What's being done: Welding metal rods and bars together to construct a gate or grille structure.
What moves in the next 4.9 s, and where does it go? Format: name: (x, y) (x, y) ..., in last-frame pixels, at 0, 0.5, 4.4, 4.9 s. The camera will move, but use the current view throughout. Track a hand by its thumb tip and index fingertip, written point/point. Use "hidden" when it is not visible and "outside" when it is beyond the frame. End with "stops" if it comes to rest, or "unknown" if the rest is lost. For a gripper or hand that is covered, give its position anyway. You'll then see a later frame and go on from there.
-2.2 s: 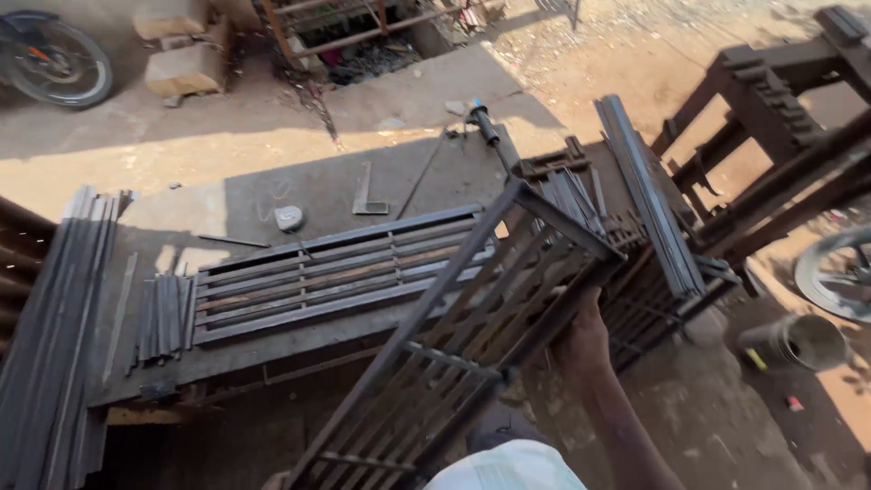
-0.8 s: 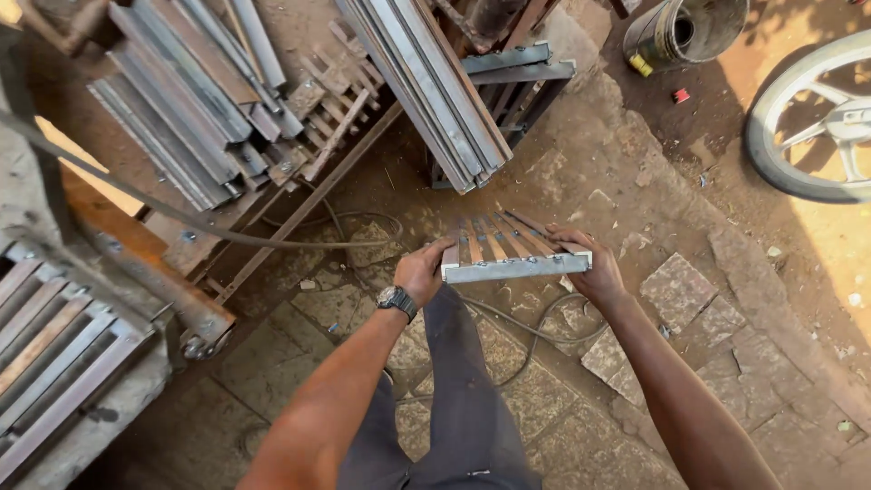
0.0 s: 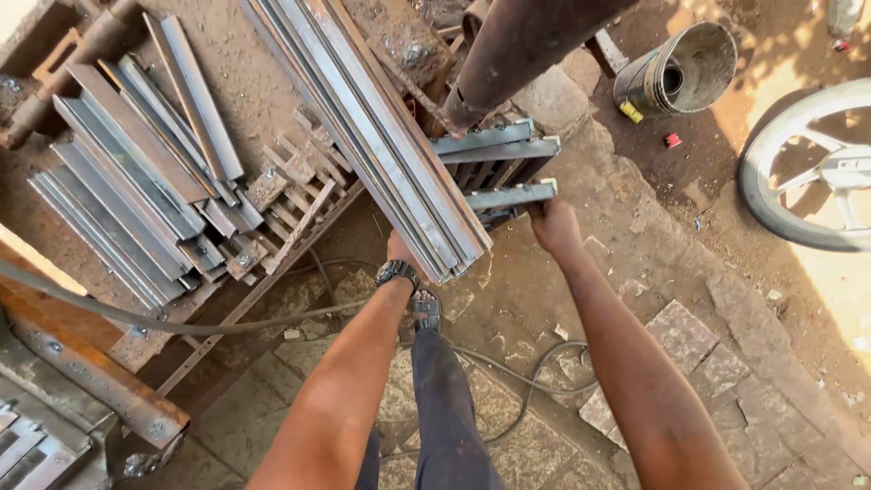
welded steel grille panel: (509, 203) (229, 284) stops
left hand: (413, 222)/(429, 224) (382, 320)/(373, 307) unknown
right hand: (528, 200)/(533, 189) (476, 331)/(486, 331) outside outside

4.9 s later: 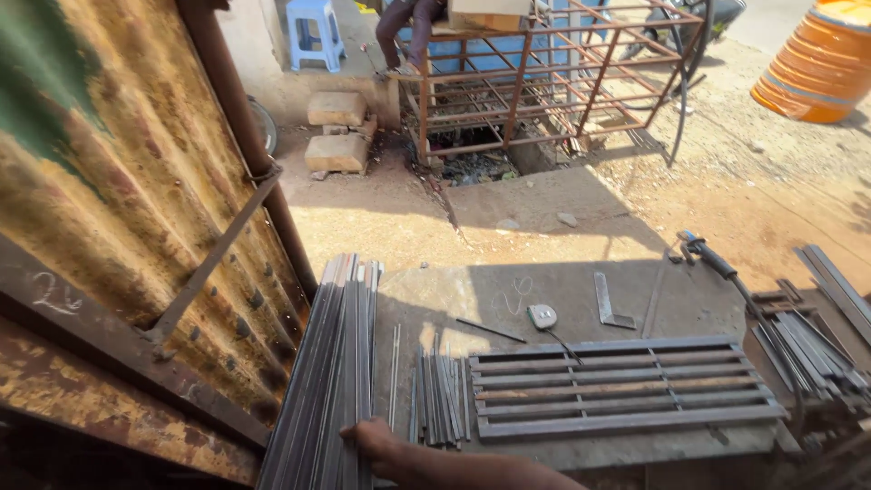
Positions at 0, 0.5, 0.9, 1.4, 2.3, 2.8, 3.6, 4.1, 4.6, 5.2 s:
long angle iron bar: (352, 392) (534, 412) (647, 438) (685, 402) (677, 346) (636, 362) (612, 396) (617, 404) (630, 372) (651, 364)
long angle iron bar: (362, 392) (519, 423) (603, 465) (630, 456) (647, 453) stops
right hand: (345, 430)/(356, 434) (507, 410)/(498, 416) (611, 442)/(592, 442) (641, 450)/(627, 471) (693, 392)/(695, 390) (690, 412)/(683, 392) (691, 410)/(683, 396) (694, 412)/(684, 398) (700, 412)/(691, 398) (706, 407)/(704, 390)

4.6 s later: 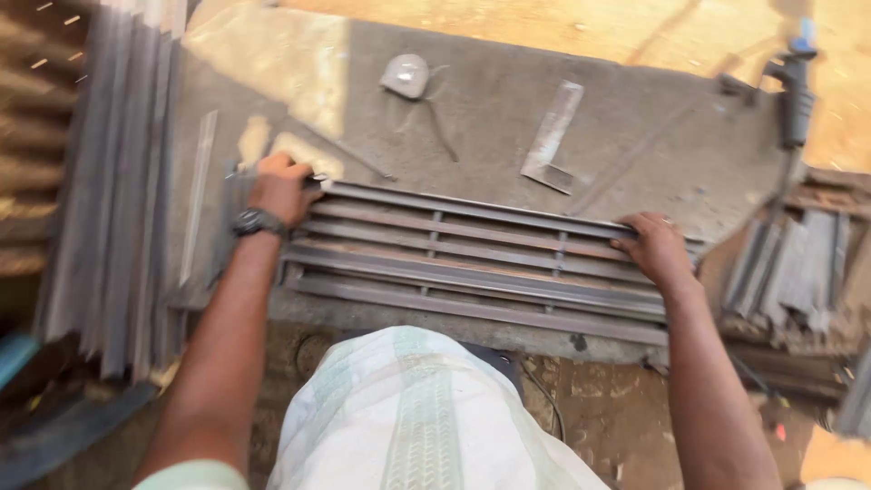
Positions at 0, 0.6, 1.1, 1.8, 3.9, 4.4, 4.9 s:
long angle iron bar: (490, 212) (484, 214) (484, 214) (500, 194) stops
long angle iron bar: (476, 279) (476, 279) (476, 279) (505, 284) (491, 296) (482, 305) (474, 313)
left hand: (320, 194)/(310, 176) (306, 190)/(300, 170) (303, 193)/(298, 175) (332, 246)/(317, 205) unknown
right hand: (613, 242)/(619, 223) (621, 244)/(638, 226) (616, 246)/(632, 228) (556, 295)/(580, 271) (646, 331)/(647, 311) unknown

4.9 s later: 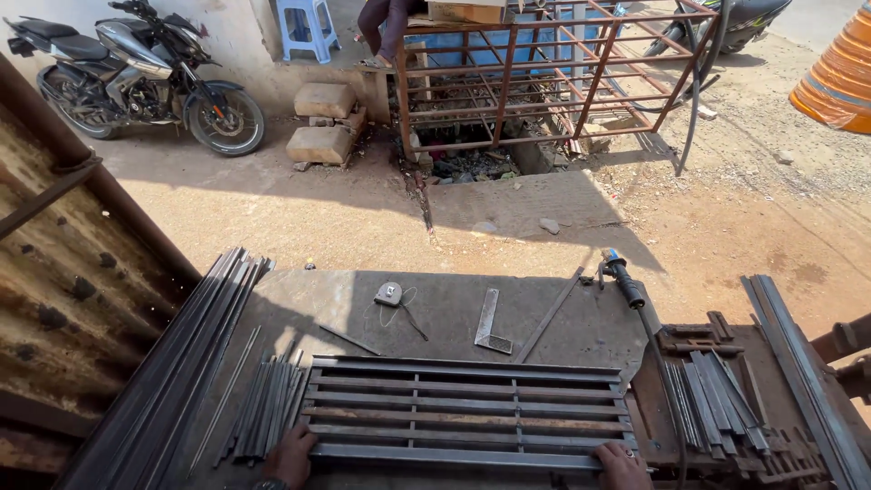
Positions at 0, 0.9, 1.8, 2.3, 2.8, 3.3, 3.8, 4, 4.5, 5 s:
long angle iron bar: (465, 367) (465, 367) (465, 367) (465, 367) (455, 363) (453, 364) (462, 367) (459, 372) (443, 369) (445, 364)
long angle iron bar: (456, 457) (444, 466) (543, 420) (612, 428) stops
short angle iron piece: hidden hidden (769, 376) (774, 364) (667, 392) (657, 389) (652, 409) (646, 417) (653, 421) (656, 419)
left hand: (302, 452)/(315, 439) (310, 485)/(298, 455) (481, 433)/(474, 398) (588, 405)/(590, 373) (619, 373)/(619, 360) (618, 372)/(617, 362) (624, 373)/(629, 364) stops
right hand: (601, 473)/(592, 455) outside (758, 396)/(783, 390) (781, 391)/(787, 397) (683, 422)/(684, 421) (667, 418)/(673, 417) (668, 431)/(673, 425) (686, 467)/(680, 463) (671, 469)/(671, 470) (677, 465)/(673, 465)

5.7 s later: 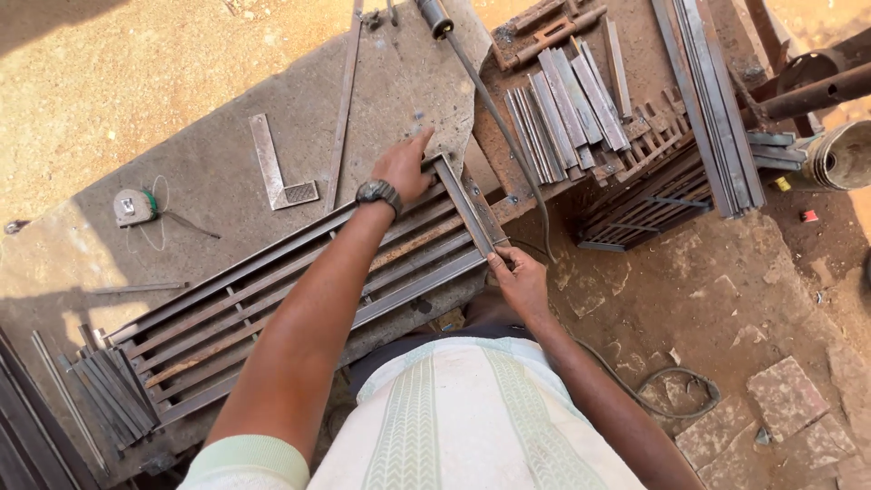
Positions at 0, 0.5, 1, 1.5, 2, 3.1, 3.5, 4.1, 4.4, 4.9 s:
welding electrode holder: (433, 14) (433, 14) outside (525, 106) (467, 246) (451, 229) (459, 216) (458, 213) (453, 205) (470, 159)
left hand: (429, 173)/(428, 132) (459, 213)/(404, 171) (464, 214)/(409, 174) stops
right hand: (491, 254)/(493, 248) (482, 119)/(500, 101) (433, 23)/(449, 10) (557, 140)/(559, 86) (484, 304)/(535, 219) (475, 282)/(523, 196) (481, 270)/(532, 190) (481, 267)/(528, 184) (481, 260)/(529, 172) (495, 188)/(530, 129)

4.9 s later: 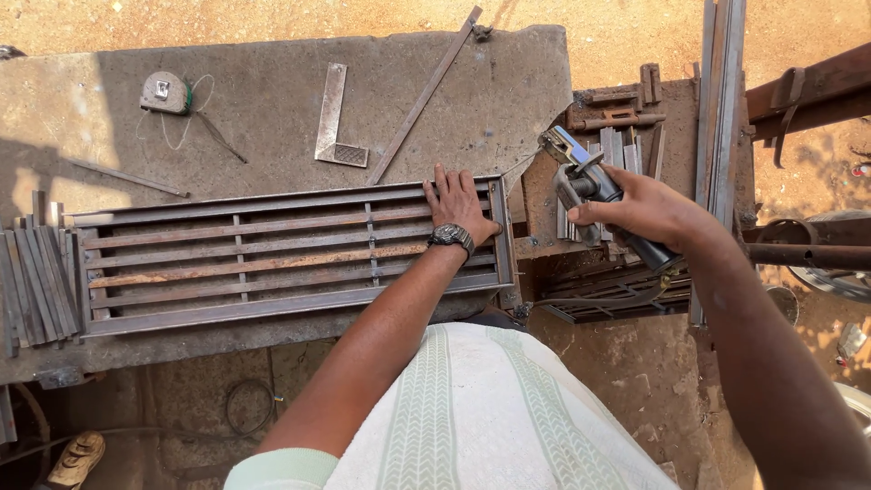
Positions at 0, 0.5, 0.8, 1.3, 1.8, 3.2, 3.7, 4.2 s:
long angle iron bar: (293, 305) (293, 305) (293, 305) (293, 305) (293, 305) (293, 305) (293, 305) (310, 297)
welding electrode holder: (599, 188) (601, 172) (583, 189) (599, 182) (598, 183) (562, 341) (498, 385) (488, 371)
left hand: (497, 229)/(462, 171) (493, 226)/(462, 174) (496, 226)/(461, 174) (491, 210)/(461, 171) (498, 226)/(462, 170) (492, 225)/(456, 166) (484, 226)/(493, 178) (433, 283)/(431, 268)
right hand: (572, 218)/(604, 176) (584, 199)/(597, 175) (573, 249)/(605, 169) (588, 225)/(598, 183) (588, 220)/(596, 186) (518, 368)/(557, 358) (447, 396)/(486, 382) (434, 377)/(487, 367)

